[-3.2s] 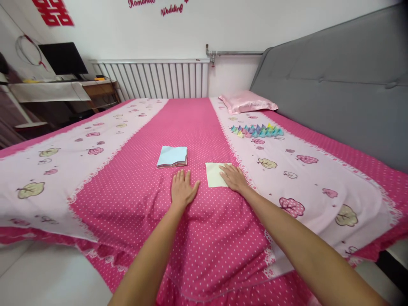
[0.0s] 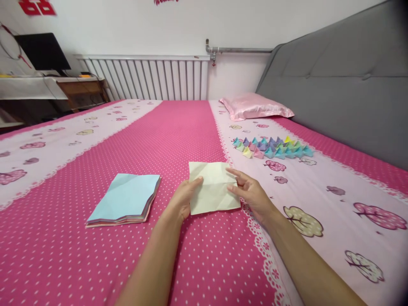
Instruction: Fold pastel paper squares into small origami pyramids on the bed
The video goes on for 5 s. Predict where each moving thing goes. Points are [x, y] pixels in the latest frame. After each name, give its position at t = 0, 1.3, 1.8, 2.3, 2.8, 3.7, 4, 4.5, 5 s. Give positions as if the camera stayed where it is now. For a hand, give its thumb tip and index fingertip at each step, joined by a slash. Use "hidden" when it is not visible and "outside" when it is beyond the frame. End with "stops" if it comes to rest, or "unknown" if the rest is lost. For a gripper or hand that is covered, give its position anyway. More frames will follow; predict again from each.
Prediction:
pale yellow-green origami paper: [213, 187] [219, 174] [217, 186] [217, 183] [217, 181] [227, 180] [224, 184] [222, 191] [224, 189]
left hand: [205, 179]/[209, 179] [209, 180]/[209, 178] [204, 172]/[199, 177] [198, 169]/[200, 171] [191, 166]/[210, 180] [221, 187]/[227, 179] [217, 182]/[220, 193] [220, 184]/[224, 194] [231, 195]/[231, 199]
right hand: [230, 183]/[230, 164] [229, 181]/[229, 178] [233, 176]/[231, 179] [230, 179]/[224, 173] [225, 193]/[218, 185] [220, 188]/[228, 176] [216, 192]/[222, 177] [228, 180]/[226, 179] [233, 178]/[233, 182]

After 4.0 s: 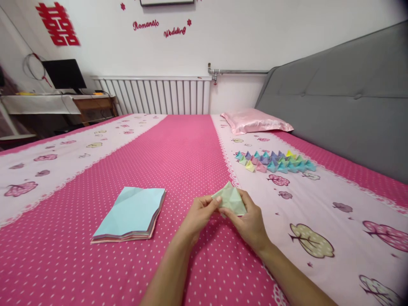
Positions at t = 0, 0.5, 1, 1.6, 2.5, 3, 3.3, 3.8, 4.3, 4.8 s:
pale yellow-green origami paper: [230, 199] [229, 206] [231, 205] [224, 197] [222, 203] [221, 201] [225, 195] [216, 195] [217, 196] [216, 200]
left hand: [224, 198]/[227, 208] [227, 199]/[231, 210] [239, 211]/[238, 215] [218, 190]/[223, 196] [217, 190]/[222, 199] [215, 188]/[219, 197] [206, 187]/[211, 192] [210, 193]/[209, 184] [209, 193]/[211, 187] [209, 191]/[211, 188]
right hand: [223, 208]/[229, 192] [235, 195]/[232, 194] [239, 193]/[239, 197] [235, 195]/[232, 195] [231, 197]/[227, 197] [231, 197]/[227, 196] [240, 194]/[237, 190] [233, 203]/[233, 185] [237, 199]/[231, 191] [233, 201]/[230, 190]

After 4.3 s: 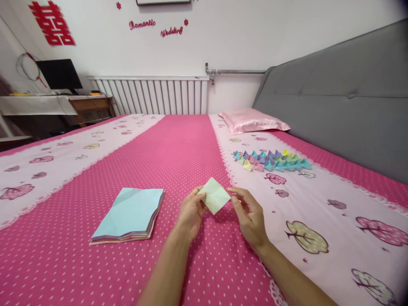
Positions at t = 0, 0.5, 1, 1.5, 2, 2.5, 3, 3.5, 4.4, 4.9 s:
pale yellow-green origami paper: [215, 196] [214, 200] [218, 204] [226, 194] [205, 192] [208, 197] [212, 190] [212, 187] [210, 182] [216, 188]
left hand: [207, 193]/[209, 187] [206, 192]/[209, 188] [214, 193]/[215, 188] [233, 208]/[220, 183] [198, 187]/[202, 180] [202, 189]/[207, 184] [222, 203]/[223, 193] [220, 196]/[219, 192] [202, 192]/[213, 183] [209, 189]/[208, 177]
right hand: [234, 198]/[228, 191] [230, 200]/[228, 190] [224, 205]/[226, 189] [234, 199]/[238, 188] [225, 208]/[221, 188] [221, 211]/[213, 202] [224, 203]/[220, 201] [229, 198]/[235, 191] [233, 196]/[237, 184] [230, 201]/[234, 180]

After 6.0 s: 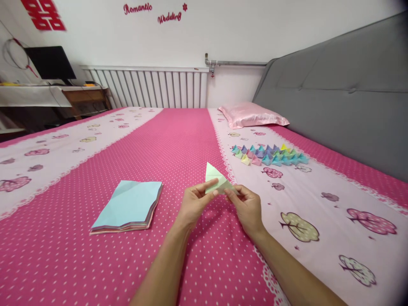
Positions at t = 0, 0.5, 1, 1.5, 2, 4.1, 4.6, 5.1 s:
pale yellow-green origami paper: [216, 179] [212, 178] [222, 191] [224, 196] [224, 196] [227, 204] [219, 195] [220, 205]
left hand: [221, 192]/[217, 180] [211, 183]/[202, 173] [222, 190]/[219, 190] [220, 191]/[217, 188] [221, 190]/[223, 194] unknown
right hand: [226, 190]/[225, 192] [226, 190]/[229, 182] [224, 191]/[227, 178] [222, 192]/[221, 193] [223, 192]/[226, 198] [228, 194]/[227, 183] [230, 194]/[222, 188] [224, 204]/[220, 191]

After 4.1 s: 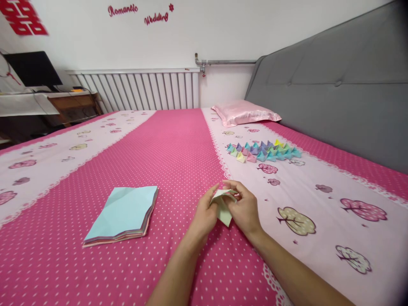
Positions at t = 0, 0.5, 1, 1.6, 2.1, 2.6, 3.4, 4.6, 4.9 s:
pale yellow-green origami paper: [224, 205] [216, 196] [218, 205] stops
right hand: [224, 194]/[222, 183] [227, 194]/[218, 188] [221, 205]/[217, 191] [221, 214]/[218, 195] [232, 211]/[227, 207] [232, 205]/[219, 198] [224, 199]/[225, 201] [234, 202]/[219, 195] [229, 203]/[214, 196]

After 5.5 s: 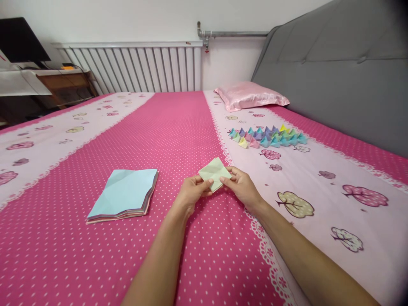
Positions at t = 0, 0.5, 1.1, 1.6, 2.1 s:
left hand: [217, 180]/[216, 178] [215, 181]/[217, 181] [223, 187]/[223, 178] [218, 178]/[217, 181] [213, 173]/[218, 181]
right hand: [220, 177]/[219, 170] [221, 177]/[221, 167] [219, 180]/[220, 172] [220, 178]/[222, 163] [227, 173]/[227, 162]

